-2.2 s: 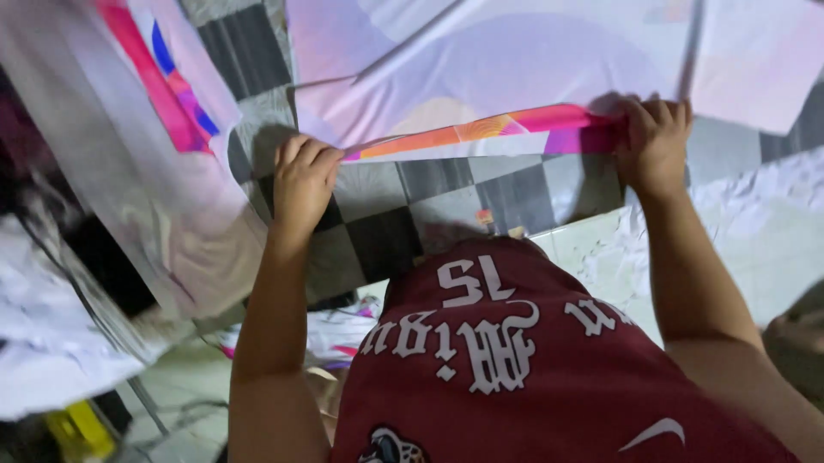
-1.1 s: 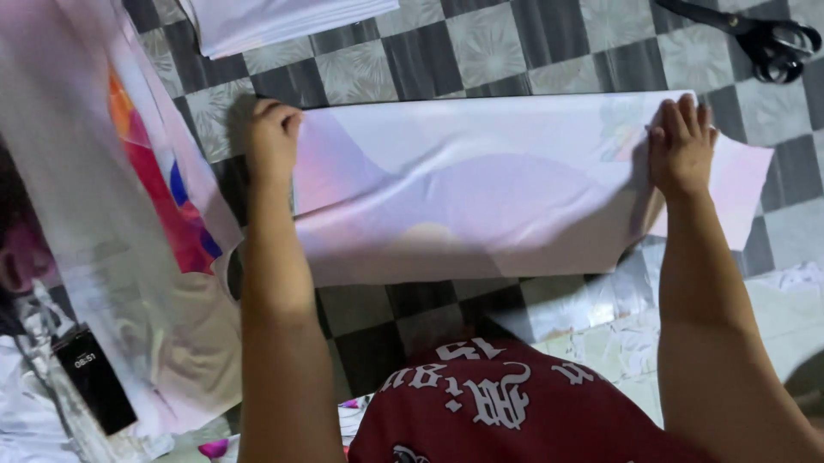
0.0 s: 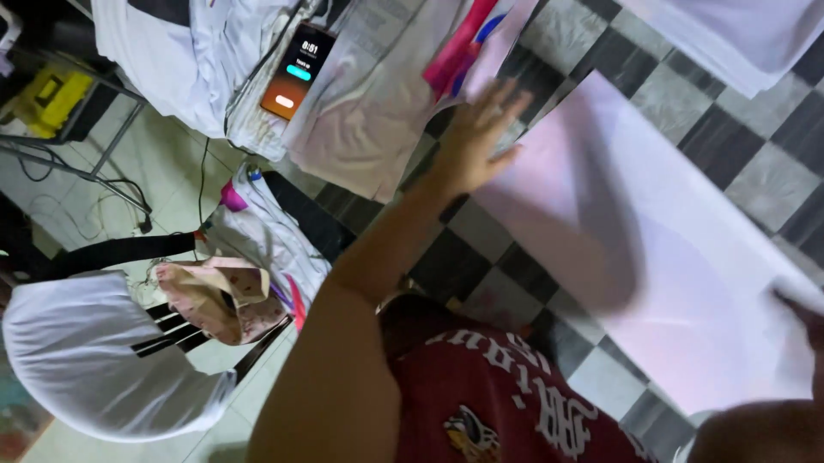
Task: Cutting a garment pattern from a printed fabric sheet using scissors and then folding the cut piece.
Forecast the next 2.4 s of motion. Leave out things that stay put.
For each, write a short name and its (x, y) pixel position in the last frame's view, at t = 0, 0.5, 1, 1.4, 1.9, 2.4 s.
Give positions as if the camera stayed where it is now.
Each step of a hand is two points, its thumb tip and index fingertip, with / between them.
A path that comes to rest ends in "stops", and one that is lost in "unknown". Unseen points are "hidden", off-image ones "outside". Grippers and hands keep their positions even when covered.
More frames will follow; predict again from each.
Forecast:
white shirt panel with lettering and pink-orange edge: (412, 71) (417, 72) (423, 49) (438, 45) (436, 24) (449, 24)
left hand: (524, 145)/(527, 98) (449, 136)/(454, 93) (436, 96)/(435, 86) (370, 17)/outside (380, 15)/(378, 10) (464, 64)/(477, 36)

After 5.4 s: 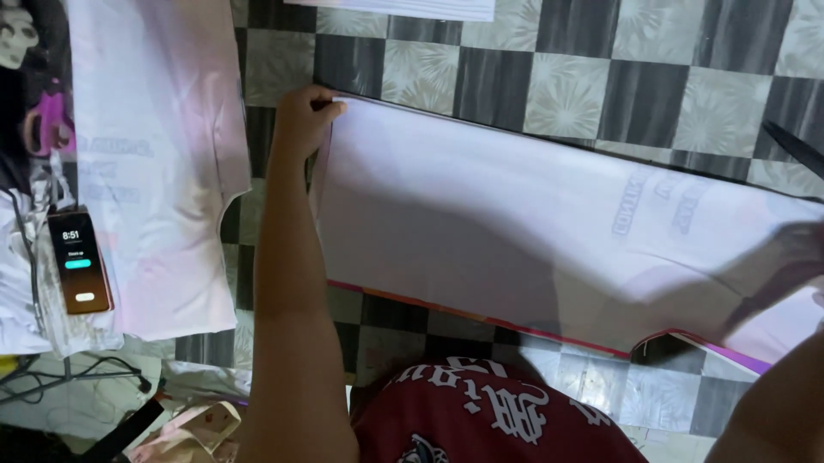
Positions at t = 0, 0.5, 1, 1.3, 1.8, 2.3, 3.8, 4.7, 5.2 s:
pastel printed shirt panel with small logo: hidden hidden hidden hidden hidden (585, 209) (524, 264) hidden hidden
white shirt panel with lettering and pink-orange edge: (566, 231) (560, 225) (544, 225) (535, 234) (542, 217) (588, 234) (502, 299) (615, 284) (655, 268)
left hand: (344, 105)/(337, 96) (334, 91)/(333, 94) (337, 98)/(355, 70) (345, 110)/(344, 101) (293, 92)/(310, 83) (281, 243)/(292, 233) (262, 314)/(251, 287) (719, 213)/(751, 155) (622, 227)/(650, 193)

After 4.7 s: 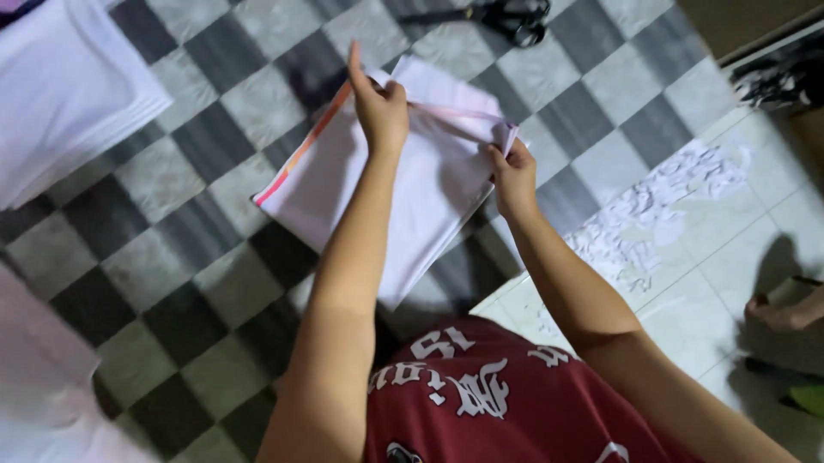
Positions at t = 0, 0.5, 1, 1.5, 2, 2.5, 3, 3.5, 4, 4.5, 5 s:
white shirt panel with lettering and pink-orange edge: (386, 186) (409, 155) (405, 163) (346, 178) (298, 244) (252, 307) (240, 257) (232, 249) (246, 240) (221, 272) (201, 298)
left hand: (387, 90)/(353, 44) (360, 148)/(342, 114) (389, 283)/(367, 289) (250, 272)/(239, 262) unknown
right hand: (489, 147)/(491, 149) (530, 130)/(553, 96) (314, 225)/(297, 242) (299, 117)/(283, 123) unknown

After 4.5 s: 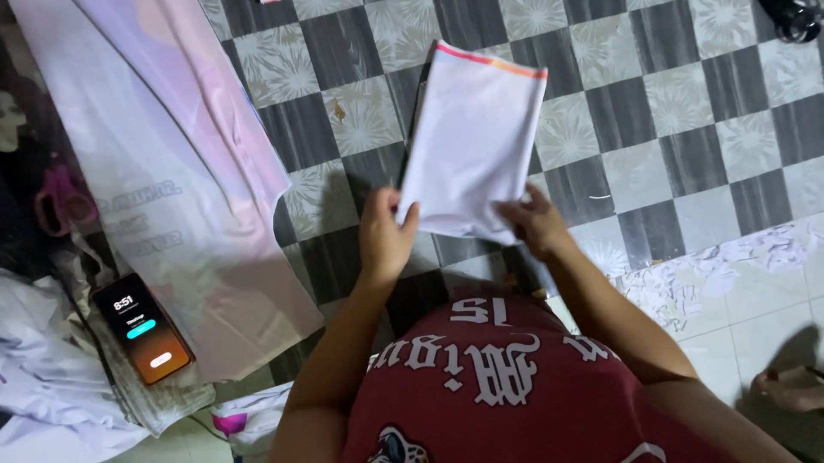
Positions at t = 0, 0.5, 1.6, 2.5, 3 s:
white shirt panel with lettering and pink-orange edge: (474, 141) (450, 159) (543, 179) (423, 77) outside
left hand: (417, 211)/(404, 205) (437, 219)/(433, 224) (503, 180)/(502, 173) (349, 79)/(328, 33) outside
right hand: (501, 205)/(516, 186) (464, 214)/(459, 214) (617, 223)/(613, 227) (491, 59)/(499, 11) outside

